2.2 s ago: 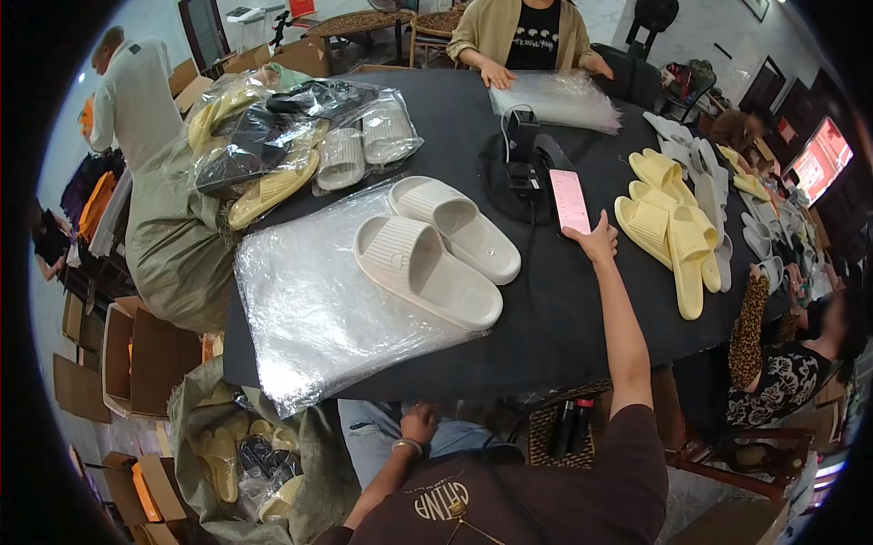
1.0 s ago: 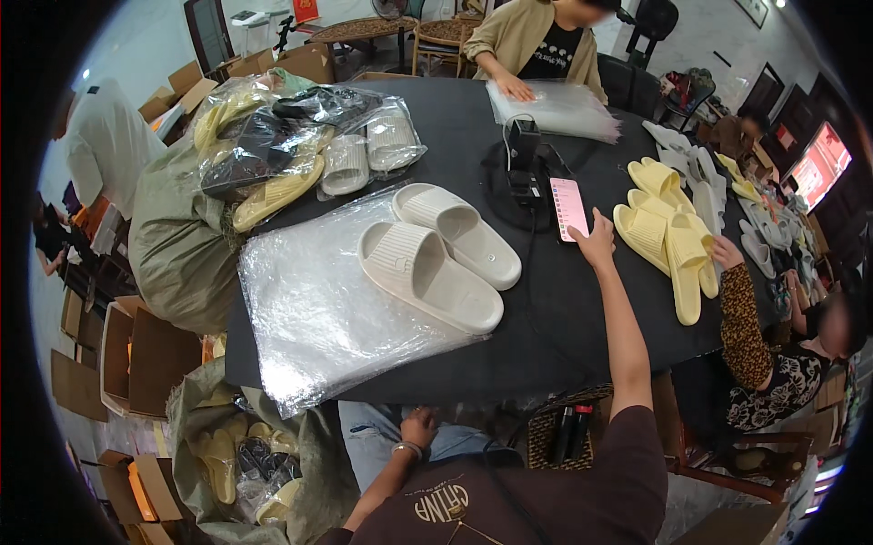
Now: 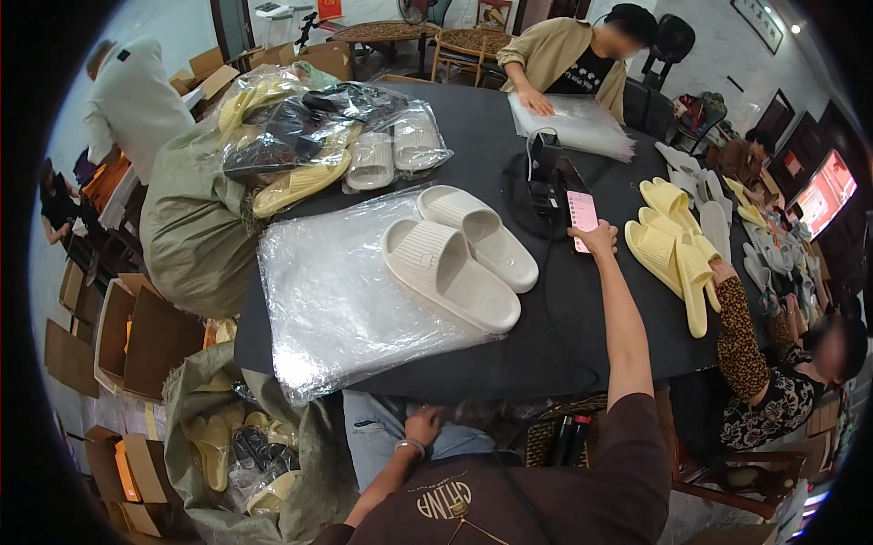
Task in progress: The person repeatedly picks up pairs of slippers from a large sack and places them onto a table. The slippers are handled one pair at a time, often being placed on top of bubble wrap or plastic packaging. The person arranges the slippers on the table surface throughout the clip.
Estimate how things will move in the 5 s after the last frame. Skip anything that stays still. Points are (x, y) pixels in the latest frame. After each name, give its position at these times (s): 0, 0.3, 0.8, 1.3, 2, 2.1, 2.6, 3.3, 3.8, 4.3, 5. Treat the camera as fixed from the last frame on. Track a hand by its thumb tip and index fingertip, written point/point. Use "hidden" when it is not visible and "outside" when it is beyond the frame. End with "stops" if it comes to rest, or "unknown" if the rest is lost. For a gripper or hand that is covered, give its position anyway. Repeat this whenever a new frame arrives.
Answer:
pair of off-white slippers: (461, 258) (461, 258) (461, 258) (401, 256) (320, 248) (321, 249) (366, 229) (422, 237) (631, 250) (691, 257) (688, 291)
stack of clear plastic bags: (368, 294) (368, 294) (368, 294) (367, 287) (383, 288) (383, 286) (371, 292) (374, 287) (382, 275) (375, 279) (372, 277)
left hand: (437, 418)/(441, 409) (438, 421)/(443, 410) (343, 368)/(333, 353) (335, 361)/(319, 344) (331, 362)/(315, 342) (354, 370)/(318, 343) (333, 365)/(327, 343) (332, 367)/(321, 345) (332, 370)/(321, 347) (330, 370)/(319, 346) (276, 294)/(266, 291)
right hand: (568, 233)/(601, 223) (568, 227)/(595, 207) (465, 272)/(479, 227) (415, 247)/(405, 233) (319, 242)/(311, 234) (325, 240)/(315, 230) (379, 201)/(382, 187) (429, 217)/(429, 206) (646, 229)/(644, 219) (688, 236)/(703, 230) (457, 261)/(485, 235)

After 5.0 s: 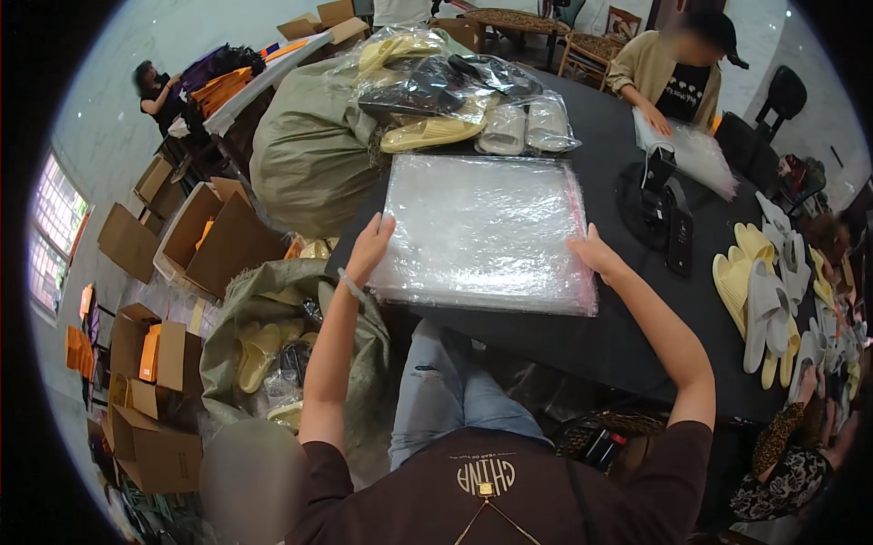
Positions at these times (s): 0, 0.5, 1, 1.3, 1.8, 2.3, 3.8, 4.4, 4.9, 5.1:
pair of pale yellow slippers: (285, 413) (285, 413) (285, 413) (285, 413) (293, 417) hidden (504, 203) (507, 234) (502, 236) (496, 231)
left hand: (391, 219)/(378, 215) (416, 222)/(407, 220) (328, 299)/(324, 290) (313, 382)/(309, 378) (315, 419)/(312, 406) (299, 433)/(298, 427) (514, 241)/(505, 226) (508, 318)/(520, 310) (390, 272)/(382, 255) (393, 276)/(385, 257)
right hand: (567, 239)/(595, 226) (588, 239)/(603, 208) (461, 233)/(461, 219) (459, 249)/(457, 235) (459, 250)/(457, 235) (452, 253)/(451, 238) (572, 187)/(580, 176) (568, 220)/(570, 218) (534, 232)/(532, 220) (522, 221)/(521, 215)

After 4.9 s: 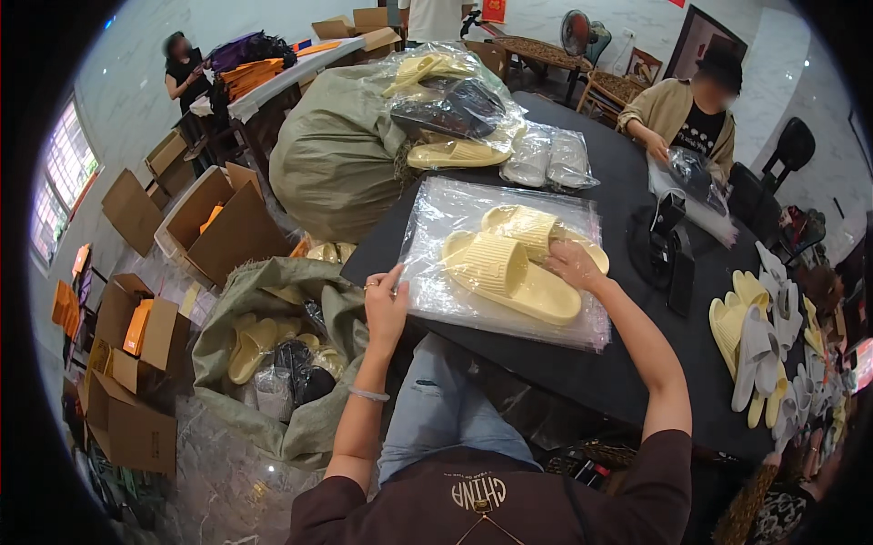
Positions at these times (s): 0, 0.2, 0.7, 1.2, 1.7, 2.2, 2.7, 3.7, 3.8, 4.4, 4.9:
pair of pale yellow slippers: (522, 263) (518, 258) (517, 258) (630, 248) (656, 185) (451, 250) (538, 244) (578, 247) (578, 246) (578, 247) (549, 281)
left hand: (405, 285)/(399, 267) (407, 289)/(401, 270) (408, 288)/(402, 269) (421, 285)/(416, 267) (437, 274)/(430, 254) (443, 307)/(437, 266) unknown
right hand: (546, 262)/(545, 251) (536, 251)/(535, 245) (523, 258)/(531, 253) (638, 245)/(639, 239) (675, 175)/(675, 180) (446, 230)/(459, 231) (540, 231)/(547, 235) (576, 234)/(590, 236) (577, 234)/(591, 235) (578, 232)/(590, 235) (538, 263)/(549, 261)

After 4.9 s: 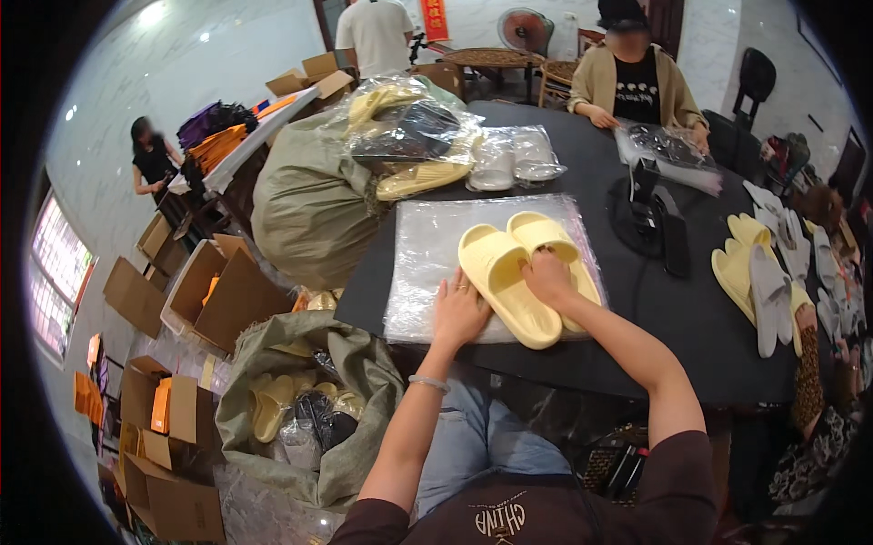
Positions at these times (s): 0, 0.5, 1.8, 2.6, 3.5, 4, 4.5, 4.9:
pair of pale yellow slippers: (528, 277) (682, 241) hidden hidden hidden hidden hidden hidden
bagged gray and yellow slippers: (286, 422) (286, 422) (286, 422) (286, 422) (286, 422) (286, 422) (284, 424) (304, 437)
left hand: (494, 301)/(477, 274) (490, 298)/(470, 269) (408, 300)/(403, 281) (336, 479)/(318, 484) (321, 437)/(314, 420) (275, 436)/(274, 456) (265, 450)/(269, 449) (320, 469)/(319, 476)
right hand: (523, 263)/(534, 259) (675, 234)/(684, 229) (475, 263)/(472, 259) (481, 273)/(476, 265) stops

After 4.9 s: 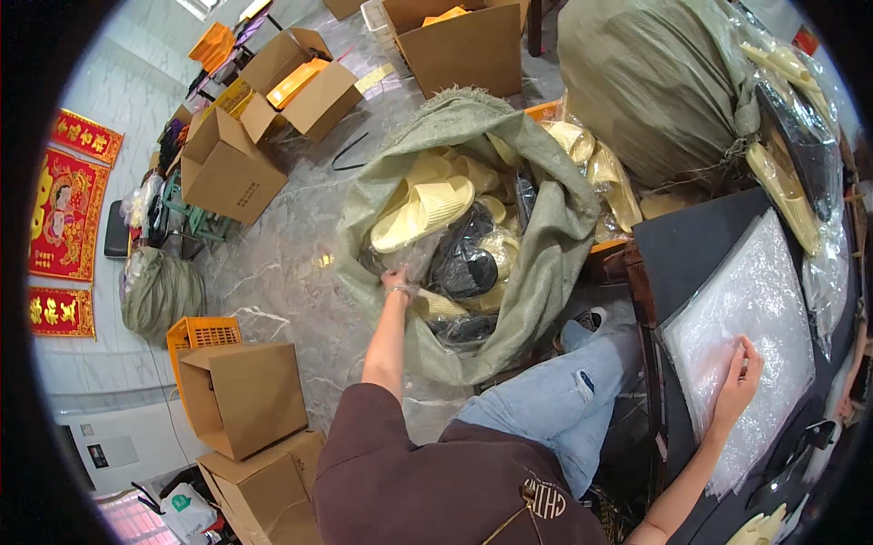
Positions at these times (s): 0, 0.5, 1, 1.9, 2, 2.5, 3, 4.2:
bagged gray and yellow slippers: (419, 230) (431, 197) (496, 67) (850, 242) (836, 230) (835, 253) stops
left hand: (403, 267)/(394, 270) (403, 232)/(395, 230) (359, 102)/(360, 77) (858, 268)/(854, 250) (840, 266)/(838, 249) (793, 371)/(803, 359) (425, 308)/(415, 290) (414, 334)/(415, 313)

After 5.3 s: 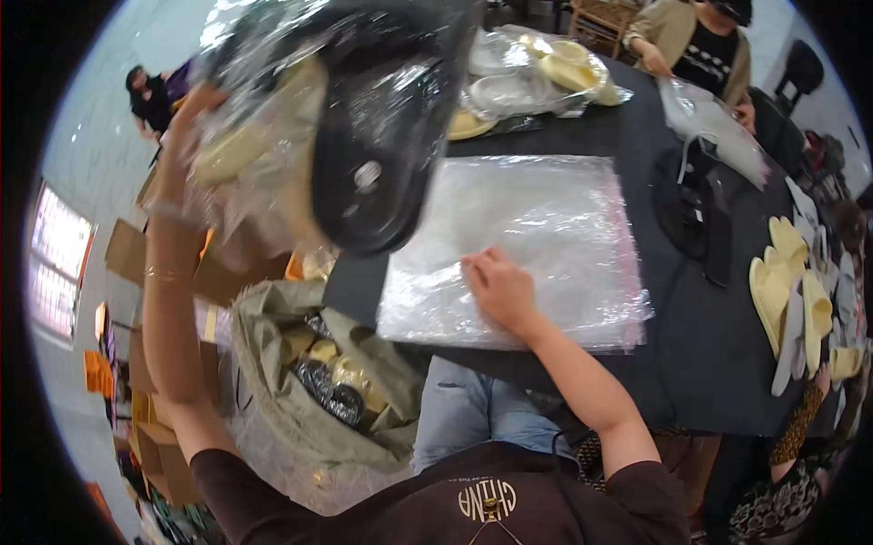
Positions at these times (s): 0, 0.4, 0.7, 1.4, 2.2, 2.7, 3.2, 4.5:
bagged black and yellow slippers: (334, 123) (574, 31) (567, 47) (561, 47) (485, 51) stops
bagged black slippers: (331, 391) (331, 391) (331, 391) (331, 391) (331, 391) (331, 391) (331, 391) (264, 336)
open green woven sack: (327, 375) (327, 375) (327, 375) (327, 375) (327, 375) (329, 366) (325, 374) (306, 383)
left hand: (195, 114)/(211, 95) outside/(524, 1) (547, 32)/(542, 40) (535, 36)/(534, 36) (262, 364)/(266, 357) (356, 421)/(337, 432) (294, 481)/(295, 480) (239, 369)/(239, 368)
right hand: (471, 269)/(470, 264) (468, 277)/(465, 267) (459, 276)/(459, 273) (459, 273)/(463, 271) (481, 267)/(473, 260) (484, 259)/(477, 252) (488, 260)/(481, 252) (482, 268)/(476, 260)

